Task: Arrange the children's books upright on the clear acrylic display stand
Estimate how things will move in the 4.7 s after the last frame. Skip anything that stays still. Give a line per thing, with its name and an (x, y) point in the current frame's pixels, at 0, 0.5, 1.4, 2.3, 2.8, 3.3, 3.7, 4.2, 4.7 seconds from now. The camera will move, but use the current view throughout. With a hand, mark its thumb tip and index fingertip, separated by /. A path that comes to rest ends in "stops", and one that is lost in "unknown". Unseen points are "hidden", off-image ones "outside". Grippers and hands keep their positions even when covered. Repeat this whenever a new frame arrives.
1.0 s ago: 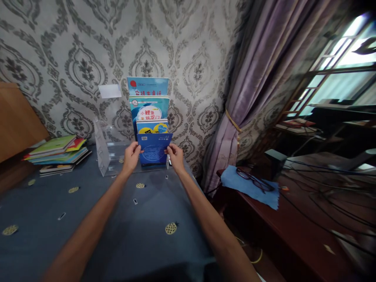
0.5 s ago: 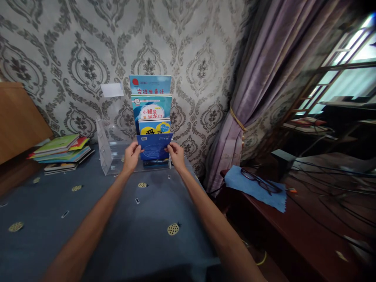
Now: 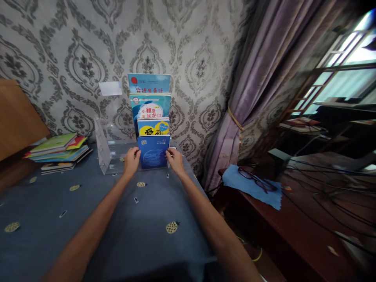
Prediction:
left hand: (140, 151)/(140, 153) (140, 152)/(140, 153) (141, 153)/(143, 154) (141, 156)/(142, 157) (141, 158)/(141, 158) (141, 159)/(141, 159) (141, 160)/(141, 159) (140, 163)/(141, 158) (92, 169)/(98, 165)
right hand: (166, 152)/(164, 151) (168, 152)/(167, 149) (170, 152)/(165, 149) (170, 153)/(166, 150) (170, 155)/(167, 152) (170, 156)/(167, 152) (170, 157)/(167, 155) (171, 161)/(169, 158) (162, 178)/(160, 181)

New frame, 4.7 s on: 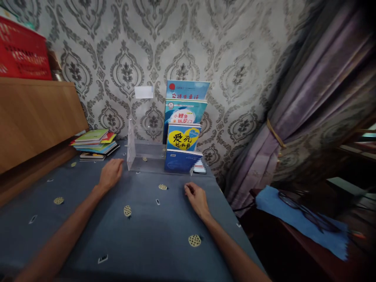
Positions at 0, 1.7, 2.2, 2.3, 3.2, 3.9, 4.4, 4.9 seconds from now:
light green book: (92, 136) hidden hidden (96, 136) (91, 141) (97, 161) (99, 173) (101, 177)

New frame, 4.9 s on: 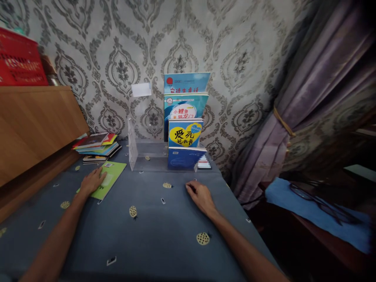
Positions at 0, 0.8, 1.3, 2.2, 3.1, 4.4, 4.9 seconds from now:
light green book: (105, 179) (108, 193) (123, 201) (165, 204) (184, 203) (181, 204) (161, 197)
left hand: (105, 173)/(101, 168) (108, 187)/(104, 182) (123, 196)/(117, 191) (162, 197)/(156, 191) (169, 187)/(171, 181) (168, 185)/(172, 181) (182, 186)/(178, 184)
right hand: (187, 186)/(184, 187) (187, 188)/(183, 189) (184, 189)/(181, 190) (184, 188)/(181, 186) (189, 187)/(185, 184) (187, 186)/(185, 179) (190, 193)/(184, 191)

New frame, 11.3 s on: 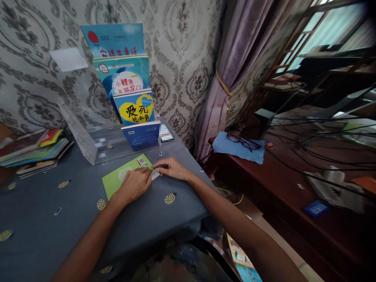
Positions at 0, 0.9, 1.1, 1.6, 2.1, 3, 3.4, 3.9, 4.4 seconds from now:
light green book: (128, 176) (128, 177) (128, 177) (128, 177) (127, 177) (132, 181) (139, 178) (143, 172) (142, 172)
left hand: (151, 175)/(151, 176) (150, 175)/(151, 177) (150, 175)/(150, 177) (150, 175)/(150, 176) (149, 177)/(150, 177) (122, 174)/(126, 167) (130, 180)/(126, 180) (148, 187)/(145, 181) (153, 192)/(154, 183)
right hand: (154, 170)/(151, 169) (156, 170)/(151, 168) (155, 171)/(151, 168) (155, 170)/(151, 168) (160, 172)/(153, 174) (154, 188)/(156, 178) (151, 163)/(153, 157) (152, 158)/(151, 152) (153, 162)/(149, 158)

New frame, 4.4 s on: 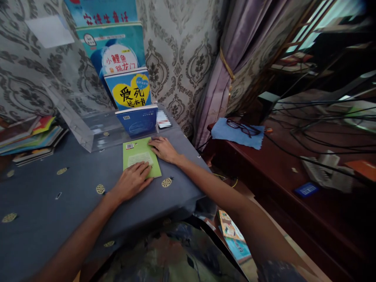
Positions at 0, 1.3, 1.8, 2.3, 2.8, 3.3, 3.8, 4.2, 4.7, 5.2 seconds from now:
right hand: (151, 149)/(147, 145) (161, 173)/(155, 169) stops

